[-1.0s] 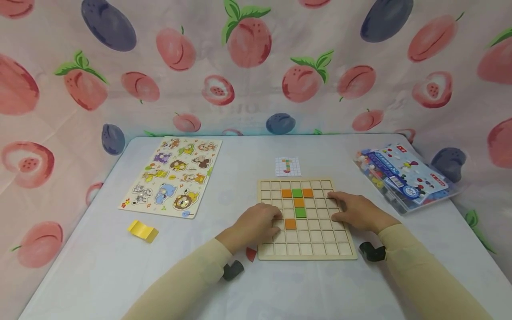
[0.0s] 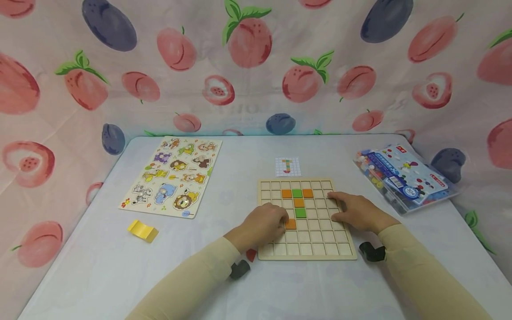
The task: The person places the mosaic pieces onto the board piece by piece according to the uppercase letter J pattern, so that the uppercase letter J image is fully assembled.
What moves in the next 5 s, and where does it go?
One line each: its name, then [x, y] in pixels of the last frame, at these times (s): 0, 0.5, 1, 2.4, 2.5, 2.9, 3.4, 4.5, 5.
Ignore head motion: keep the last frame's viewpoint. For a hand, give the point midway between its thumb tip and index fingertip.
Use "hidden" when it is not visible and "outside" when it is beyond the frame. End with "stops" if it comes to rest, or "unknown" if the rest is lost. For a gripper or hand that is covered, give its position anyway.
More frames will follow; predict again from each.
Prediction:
orange square tile: [291, 224] [291, 225] [291, 224] [293, 224] [294, 224] [299, 225] [302, 224] stops
left hand: [285, 224] [286, 223] [287, 223] [292, 222] [292, 223] [296, 224] [300, 224] stops

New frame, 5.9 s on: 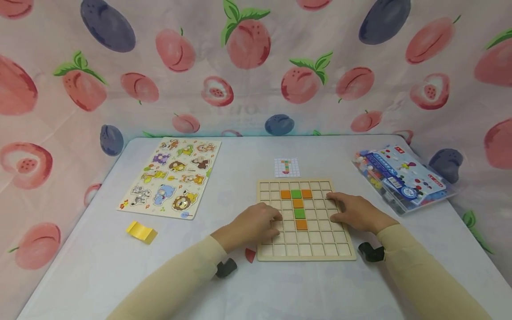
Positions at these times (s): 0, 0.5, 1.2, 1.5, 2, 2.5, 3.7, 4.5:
red quarter-circle tile: [250, 255] [250, 255] [250, 255] [250, 260] [250, 259] hidden [243, 232] [245, 227]
left hand: [280, 226] [270, 230] [263, 240] [262, 245] [261, 246] [256, 239] [249, 229] [250, 226]

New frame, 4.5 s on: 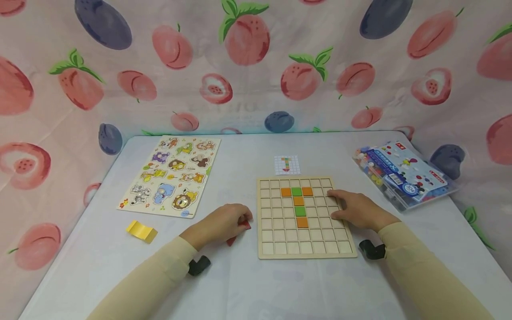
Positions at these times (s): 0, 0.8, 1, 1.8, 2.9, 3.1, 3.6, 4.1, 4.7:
red quarter-circle tile: [246, 226] [247, 223] [247, 223] [255, 220] [281, 234] [281, 234] [284, 235] [289, 234] [297, 235]
left hand: [250, 224] [250, 225] [251, 225] [261, 223] [282, 232] [282, 233] [286, 233] [291, 234] [299, 236]

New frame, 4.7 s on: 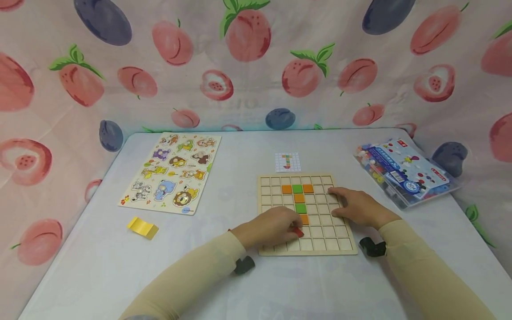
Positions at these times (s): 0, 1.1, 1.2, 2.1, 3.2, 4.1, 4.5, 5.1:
left hand: [300, 233] [302, 233] [302, 233] [304, 232] [283, 222] [247, 221] [242, 226] [239, 228]

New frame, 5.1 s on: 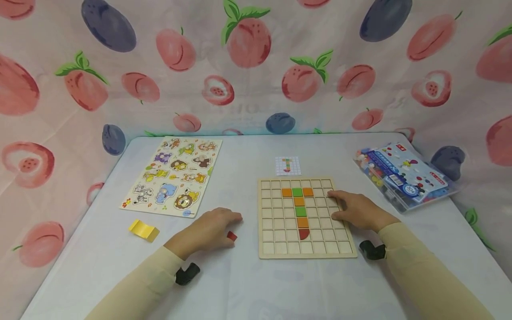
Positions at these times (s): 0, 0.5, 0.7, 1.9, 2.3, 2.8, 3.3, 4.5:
red quarter-circle tile: [232, 236] [233, 231] [234, 228] [238, 220] [239, 219] [240, 217] [240, 216] [237, 223]
left hand: [239, 231] [239, 228] [239, 227] [242, 222] [242, 221] unknown

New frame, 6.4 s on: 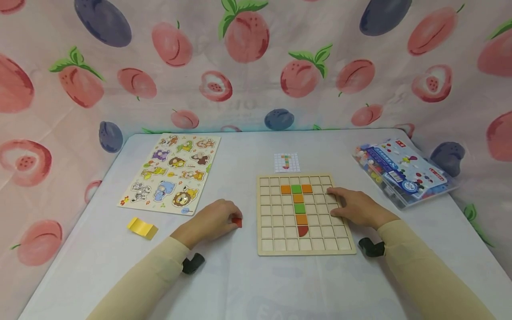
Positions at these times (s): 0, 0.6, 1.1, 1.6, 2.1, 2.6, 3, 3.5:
red quarter-circle tile: [238, 222] [239, 221] [242, 215] [257, 215] [274, 219] [285, 230] [288, 230] [289, 230]
left hand: [240, 223] [242, 222] [249, 220] [264, 221] [279, 225] [288, 230] stops

